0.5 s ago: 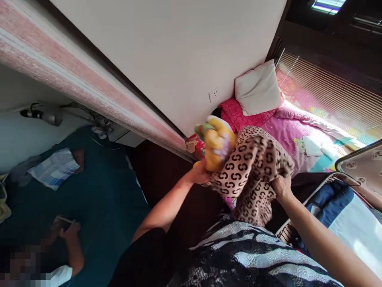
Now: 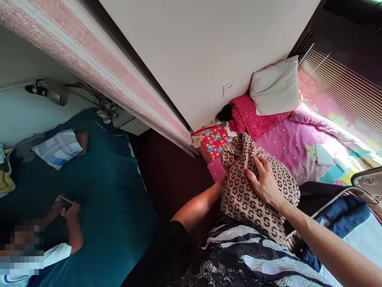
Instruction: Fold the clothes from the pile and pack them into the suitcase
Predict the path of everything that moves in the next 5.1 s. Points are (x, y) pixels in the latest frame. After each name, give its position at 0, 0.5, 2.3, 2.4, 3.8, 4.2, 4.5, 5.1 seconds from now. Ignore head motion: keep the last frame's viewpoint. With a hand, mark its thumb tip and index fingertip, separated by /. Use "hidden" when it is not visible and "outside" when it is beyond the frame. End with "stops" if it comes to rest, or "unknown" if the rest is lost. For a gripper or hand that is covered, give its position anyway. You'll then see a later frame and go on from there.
yellow cartoon fleece garment: (232, 154) (235, 163) (238, 165) stops
brown monogram-patterned garment: (257, 187) (220, 138) (235, 161) stops
white and navy jacket: (355, 238) (355, 238) outside outside outside outside hidden outside
dark gray folded garment: hidden hidden outside outside hidden outside outside (287, 211)
right hand: (246, 169)/(249, 156) (237, 178)/(238, 164) outside outside outside outside unknown

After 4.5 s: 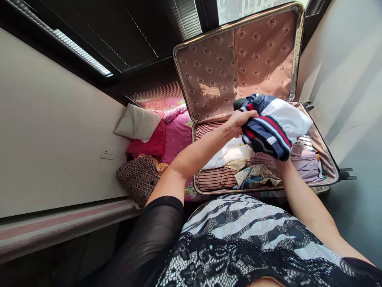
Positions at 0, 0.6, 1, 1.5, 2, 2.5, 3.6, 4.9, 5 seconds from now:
white and navy jacket: (276, 126) (158, 158) (120, 178) (128, 183) (127, 184) hidden (132, 172) stops
dark gray folded garment: (240, 104) (139, 182) (129, 176) (120, 172) (120, 172) hidden hidden hidden hidden
white and cream folded clothes: (228, 155) (228, 155) (228, 155) (228, 155) (228, 155) (228, 155) (222, 152) (215, 148) (215, 148)
left hand: (260, 115)/(253, 116) (157, 191)/(156, 181) (128, 199)/(126, 202) (153, 178)/(137, 176) (130, 182)/(129, 180) unknown

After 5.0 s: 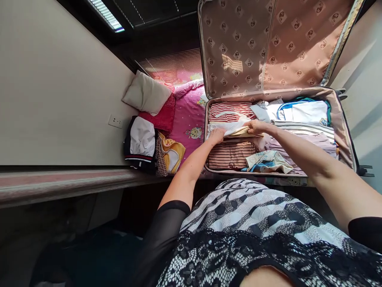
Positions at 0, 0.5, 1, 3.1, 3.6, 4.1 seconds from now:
white and cream folded clothes: (230, 128) (233, 129) (229, 133) (228, 159) stops
blue and cream printed garment: (266, 163) (266, 163) (266, 163) (243, 147) (207, 142) (185, 139)
lilac and striped folded clothes: (307, 143) (307, 143) (307, 143) (307, 143) (307, 143) (294, 152)
left hand: (222, 138)/(226, 134) (222, 136)/(225, 133) (217, 135)/(223, 134) (248, 166)/(248, 152) unknown
right hand: (249, 132)/(243, 130) (248, 136)/(243, 131) (250, 136)/(243, 129) (262, 148)/(267, 147) (253, 150)/(254, 146) (304, 150)/(312, 132)

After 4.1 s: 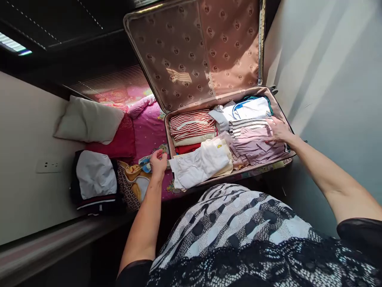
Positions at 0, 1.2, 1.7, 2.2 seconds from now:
blue and cream printed garment: (148, 163) (168, 155) stops
left hand: (165, 154)/(163, 151) (258, 134)/(255, 131) (259, 128)/(252, 127) (256, 137)/(254, 131)
right hand: (263, 141)/(264, 123) (274, 148)/(273, 134) (268, 150)/(262, 147) (266, 132)/(268, 131)

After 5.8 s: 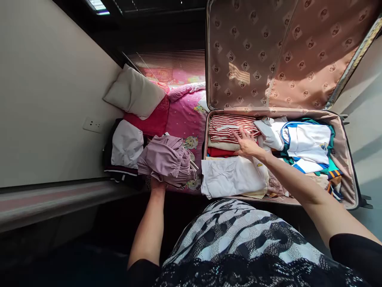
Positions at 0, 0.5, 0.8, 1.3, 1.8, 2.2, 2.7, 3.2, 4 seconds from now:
white and cream folded clothes: (233, 177) (233, 177) (233, 177) (237, 178) (225, 183) (227, 182) (232, 182) (229, 179) (229, 178)
lilac and striped folded clothes: (167, 159) (175, 156) (180, 144) (185, 140) stops
pale pink lace garment: (276, 183) (276, 183) (276, 183) (276, 183) (263, 169) (268, 169) (265, 170) (274, 170) (275, 171)
left hand: (154, 161)/(161, 155) (165, 159)/(167, 158) (171, 144)/(172, 144) (211, 155)/(211, 148) (229, 178)/(234, 171) (227, 182)/(232, 167) (226, 181)/(232, 167) (225, 180)/(231, 166) (225, 179)/(235, 158)
right hand: (235, 152)/(233, 132) (228, 146)/(224, 130) (229, 146)/(225, 131) (228, 154)/(228, 138) (248, 185)/(241, 176) (247, 177)/(242, 166) (266, 168)/(263, 167) (283, 172)/(284, 171) (278, 177)/(273, 173)

